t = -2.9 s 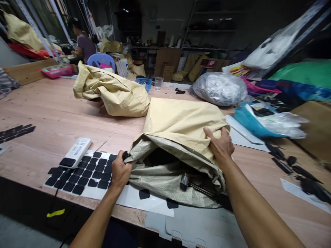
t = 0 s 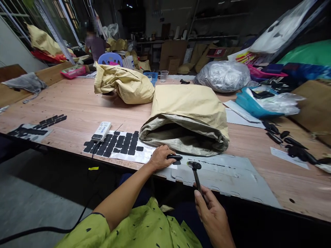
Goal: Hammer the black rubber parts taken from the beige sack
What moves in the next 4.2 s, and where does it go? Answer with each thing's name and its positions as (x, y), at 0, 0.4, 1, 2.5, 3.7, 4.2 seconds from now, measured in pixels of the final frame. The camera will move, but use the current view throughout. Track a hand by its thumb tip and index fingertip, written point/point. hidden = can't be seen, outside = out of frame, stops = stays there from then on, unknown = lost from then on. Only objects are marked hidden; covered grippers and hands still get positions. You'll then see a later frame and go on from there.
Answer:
small metal hammer: hidden (198, 180) (192, 170) (208, 160) (206, 163) (205, 162)

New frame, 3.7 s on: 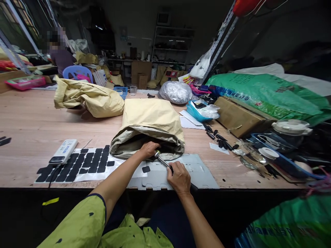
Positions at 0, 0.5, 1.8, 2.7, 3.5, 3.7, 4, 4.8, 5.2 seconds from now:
small metal hammer: (169, 166) (168, 165) (162, 169) (163, 168) (165, 171) (165, 171) (165, 168) (162, 180) (159, 180)
long black rubber part: hidden hidden hidden hidden hidden (167, 150) (145, 162) (146, 168) (145, 168)
left hand: (155, 151)/(161, 148) (140, 168)/(143, 164) (143, 168)/(144, 165) (141, 199)/(143, 197) (167, 152)/(166, 151) (164, 151)/(163, 150) (147, 165)/(146, 162) (147, 168)/(148, 165) (147, 169)/(148, 166)
right hand: (170, 167)/(169, 165) (170, 166)/(169, 164) (164, 172)/(161, 165) (165, 171)/(164, 167) (165, 171)/(164, 167) (165, 171)/(164, 167) (165, 169)/(165, 166) (162, 185)/(160, 176) (159, 184)/(156, 176)

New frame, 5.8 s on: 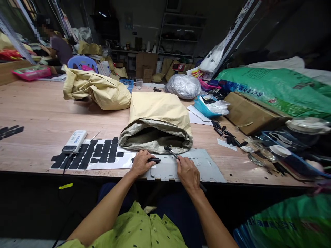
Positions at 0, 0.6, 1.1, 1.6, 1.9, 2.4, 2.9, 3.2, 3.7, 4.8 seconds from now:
small metal hammer: (177, 159) (178, 158) (178, 158) (178, 159) (178, 158) (177, 169) (170, 171) (170, 167) (179, 157) (179, 157)
left hand: (154, 162)/(156, 158) (151, 191)/(154, 188) (160, 157)/(162, 157) unknown
right hand: (178, 160)/(177, 156) (178, 159)/(178, 156) (179, 160)/(178, 156) (179, 160)/(178, 156) (179, 159)/(178, 155) (178, 171)/(175, 165) (171, 174)/(168, 167) (172, 169)/(168, 164) (180, 158)/(179, 154) (180, 158)/(179, 154)

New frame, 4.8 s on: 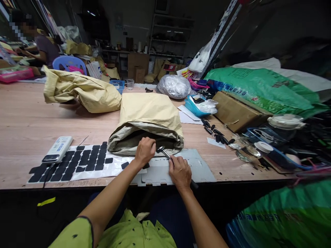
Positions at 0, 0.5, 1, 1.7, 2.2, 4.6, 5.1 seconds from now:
small metal hammer: (171, 159) (170, 159) (171, 159) (165, 172) (158, 174) (172, 159) (172, 159)
right hand: (171, 160)/(171, 156) (171, 160)/(171, 156) (171, 160)/(171, 156) (166, 176)/(163, 170) (160, 176)/(156, 171) (172, 160)/(172, 156) (172, 160)/(171, 156)

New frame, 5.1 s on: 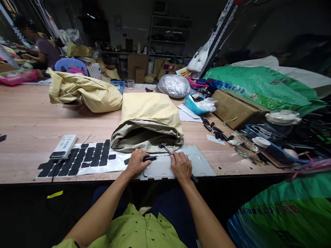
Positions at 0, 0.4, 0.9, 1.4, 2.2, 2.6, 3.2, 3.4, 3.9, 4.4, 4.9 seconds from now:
small metal hammer: (173, 155) (163, 168) (158, 169) (173, 156) (172, 156) (173, 157) (173, 157) (173, 157) (172, 156) (166, 166) (160, 166)
left hand: (150, 161)/(150, 157) (150, 161)/(150, 157) (150, 161)/(149, 159) (150, 162)/(150, 159) (141, 193)/(144, 191) (139, 138)/(139, 139) (138, 132)/(135, 131) (140, 132)/(137, 133) (150, 160)/(149, 156) stops
right hand: (173, 156)/(172, 153) (166, 170)/(162, 165) (160, 171)/(156, 167) (173, 158)/(172, 154) (173, 158)/(173, 154) (173, 158)/(173, 154) (174, 158)/(173, 154) (173, 158)/(173, 154) (174, 158)/(172, 154) (167, 169)/(163, 164) (162, 168)/(157, 164)

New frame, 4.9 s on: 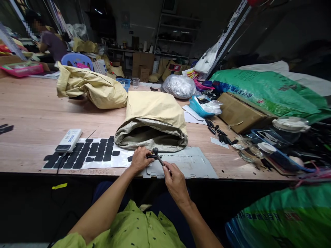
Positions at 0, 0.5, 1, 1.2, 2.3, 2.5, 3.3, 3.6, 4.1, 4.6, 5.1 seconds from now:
small metal hammer: (163, 165) (175, 155) (175, 156) (174, 156) (174, 156) (174, 156) (175, 156) (172, 165) (167, 168) (164, 168) (176, 157)
long black rubber part: (153, 156) (154, 157) (151, 183) hidden hidden hidden hidden hidden hidden hidden hidden
left hand: (154, 159)/(152, 156) (153, 160)/(152, 156) (149, 188)/(151, 181) (144, 189)/(145, 186) (139, 133)/(137, 132) unknown
right hand: (165, 167)/(161, 162) (175, 156)/(174, 153) (175, 157)/(174, 153) (175, 157)/(174, 153) (175, 157)/(174, 153) (175, 157)/(174, 153) (174, 156)/(174, 154) (173, 165)/(170, 163) (170, 169)/(166, 165) (166, 168)/(162, 165) (176, 157)/(176, 154)

